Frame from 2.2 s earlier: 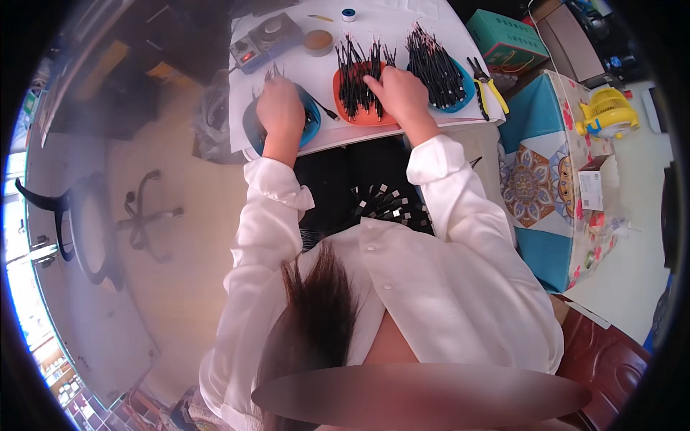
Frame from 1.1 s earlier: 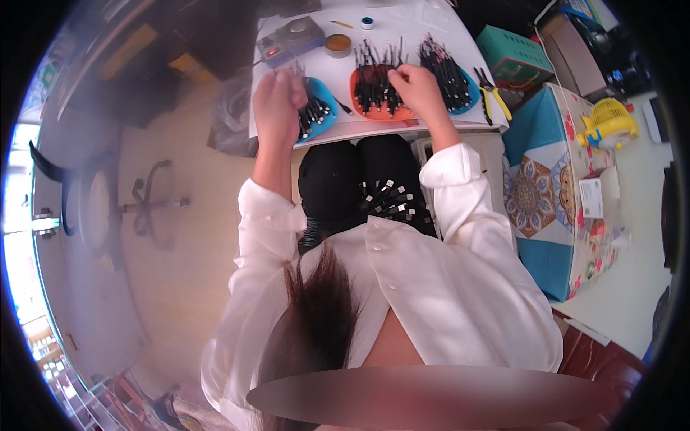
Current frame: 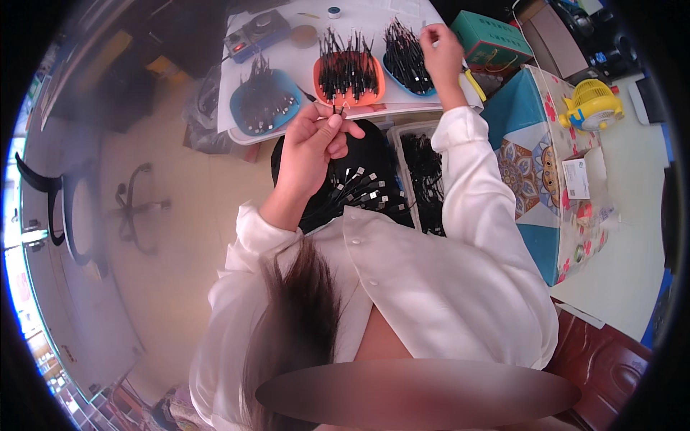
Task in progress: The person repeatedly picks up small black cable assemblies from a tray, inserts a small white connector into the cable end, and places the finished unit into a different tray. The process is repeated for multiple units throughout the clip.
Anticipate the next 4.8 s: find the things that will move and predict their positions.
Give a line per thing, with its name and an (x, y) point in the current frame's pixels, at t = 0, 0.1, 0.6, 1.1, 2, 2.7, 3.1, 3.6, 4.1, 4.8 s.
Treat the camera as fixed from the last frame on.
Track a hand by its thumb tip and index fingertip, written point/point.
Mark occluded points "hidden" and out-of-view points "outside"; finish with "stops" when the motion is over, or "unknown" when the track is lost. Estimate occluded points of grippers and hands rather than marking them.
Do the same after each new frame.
black cable assembly: (339, 114) (337, 119) (339, 176) (332, 208) (334, 193) (338, 205) (307, 172) (340, 177) (341, 180) (345, 202)
short black connector cable: (428, 36) (435, 32) (375, 143) (359, 208) (366, 211) (373, 191) (355, 188) (342, 182) hidden hidden
left hand: (335, 114)/(337, 114) (331, 117)/(335, 122) (331, 175)/(337, 185) (321, 210)/(331, 210) (325, 193)/(336, 199) (343, 205)/(348, 198) (308, 177)/(321, 170) (332, 179)/(344, 174) (339, 183)/(347, 178) (336, 204)/(347, 214)
right hand: (422, 30)/(426, 30) (435, 23)/(437, 24) (344, 164)/(344, 153) (343, 197)/(334, 191) (353, 188)/(347, 187) (351, 189)/(348, 188) (355, 178)/(334, 181) (338, 192)/(341, 191) (352, 182)/(351, 172) (355, 193)/(350, 186)

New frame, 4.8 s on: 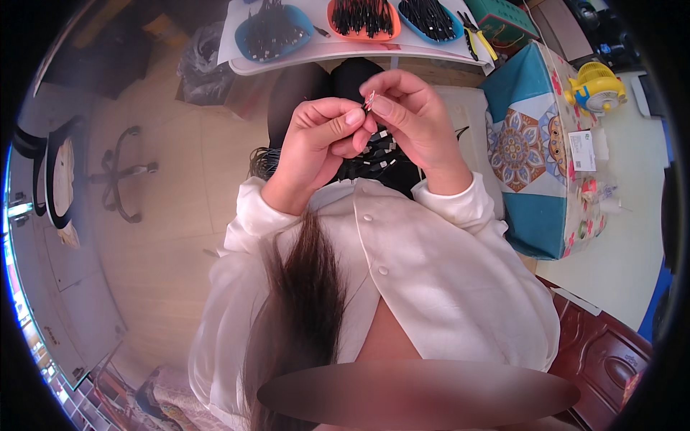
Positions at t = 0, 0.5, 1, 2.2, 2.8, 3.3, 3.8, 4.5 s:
black cable assembly: (365, 111) (354, 148) (240, 213) (297, 103) (332, 115) (343, 130) (338, 135) (343, 139)
left hand: (354, 113)/(368, 124) (349, 152)/(358, 149) (208, 175)/(216, 169) (295, 101)/(306, 96) (324, 117)/(340, 116) (336, 131)/(353, 134) (332, 141)/(350, 139) (343, 143)/(352, 147)
right hand: (379, 100)/(372, 96) (357, 137)/(337, 130) (306, 149)/(307, 144) (354, 118)/(354, 109) (351, 111)/(349, 109) (357, 119)/(345, 120) (357, 107)/(344, 120) (350, 126)/(344, 132)

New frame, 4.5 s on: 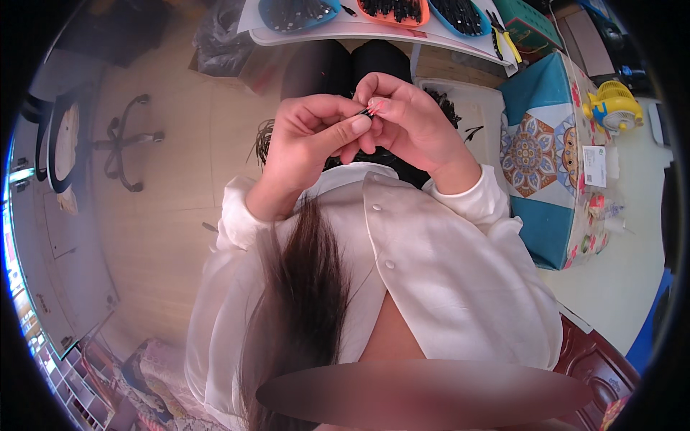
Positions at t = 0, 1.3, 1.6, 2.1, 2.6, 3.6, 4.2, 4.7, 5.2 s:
black cable assembly: (365, 114) (366, 109) (366, 114) (366, 115) (368, 118) (376, 128) (377, 133) (376, 137) (371, 143)
left hand: (365, 118)/(374, 123) (365, 113)/(374, 114) (357, 112)/(370, 117) (365, 114)/(375, 119) (366, 119)/(370, 127) (368, 133)/(369, 124) (366, 137)/(371, 130) (372, 141)/(375, 141) (367, 146)/(372, 148)
right hand: (375, 101)/(367, 107) (370, 95)/(361, 94) (372, 101)/(367, 104) (374, 100)/(365, 102) (385, 112)/(386, 99) (391, 125)/(385, 128) (392, 135)/(397, 124) (402, 140)/(400, 125) (390, 153)/(384, 125)

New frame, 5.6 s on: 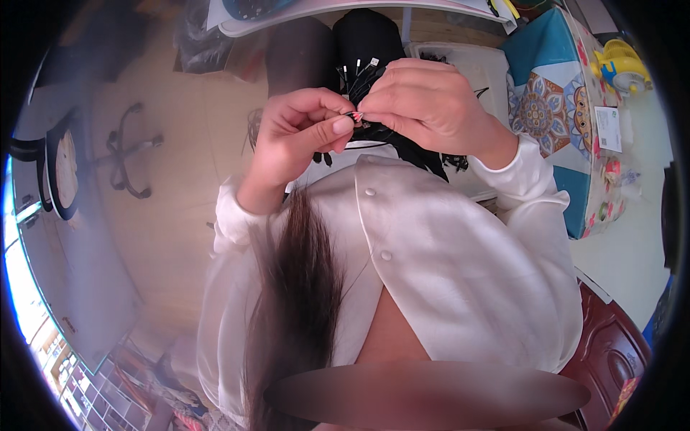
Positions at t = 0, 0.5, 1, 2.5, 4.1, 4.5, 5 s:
black cable assembly: (353, 119) (341, 113) (351, 120) (353, 123) (277, 30) (276, 25) (245, 12)
left hand: (345, 121)/(354, 113) (325, 114)/(337, 104) (343, 121)/(351, 115) (341, 120)/(355, 115) outside outside outside
right hand: (376, 118)/(373, 110) (368, 120)/(360, 91) (364, 116)/(366, 116) (380, 122)/(375, 112) (345, 60)/(345, 54) stops

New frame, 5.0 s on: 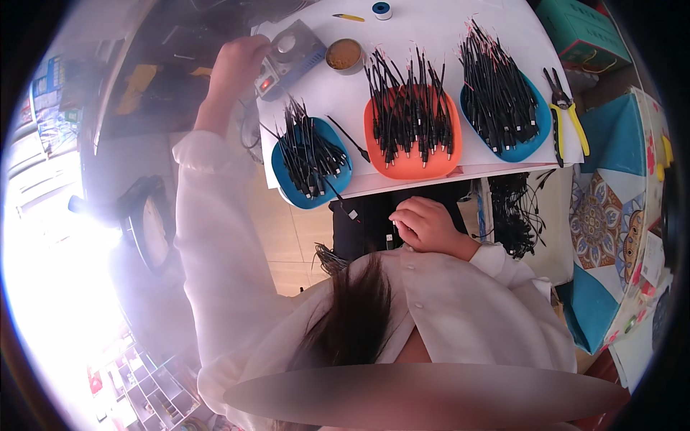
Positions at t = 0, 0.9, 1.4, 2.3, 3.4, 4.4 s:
black cable assembly: (300, 156) (301, 155) (258, 209) (371, 351) (535, 198) hidden
left hand: (265, 49)/(266, 43) (270, 51)/(272, 44) (216, 146)/(216, 131) (357, 352)/(364, 351) (366, 264)/(371, 252) (312, 126)/(310, 128)
right hand: (399, 222)/(398, 218) (400, 222)/(398, 217) (402, 221)/(399, 219) (393, 357)/(386, 338) (525, 189)/(529, 194) (392, 124)/(413, 123)

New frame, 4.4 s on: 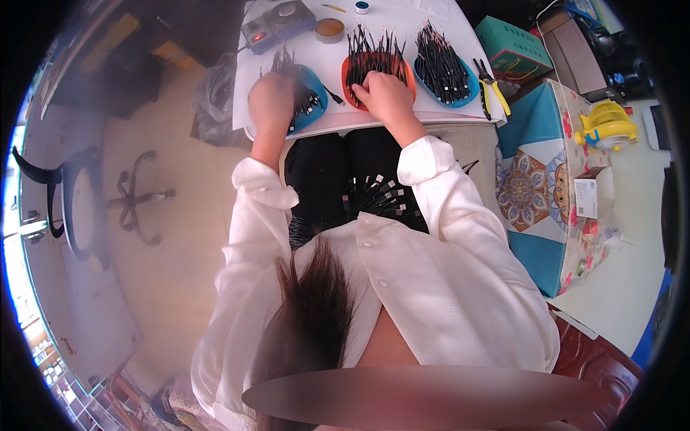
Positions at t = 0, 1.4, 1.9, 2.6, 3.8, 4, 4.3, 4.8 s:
black cable assembly: hidden (357, 115) (299, 164) (259, 268) (313, 201) (337, 210) (340, 218) (340, 239)
left hand: (287, 80)/(282, 84) (354, 120)/(365, 117) (293, 162)/(307, 154) (229, 241)/(240, 236) (311, 205)/(325, 205) (331, 221)/(345, 221) (336, 224)/(347, 220) (327, 236)/(339, 235)
right hand: (354, 87)/(370, 91) (438, 69)/(443, 69) (306, 180)/(313, 176) (310, 212)/(313, 209) (362, 227)/(362, 220) (356, 199)/(346, 190) (349, 213)/(343, 202) (359, 224)/(345, 225)

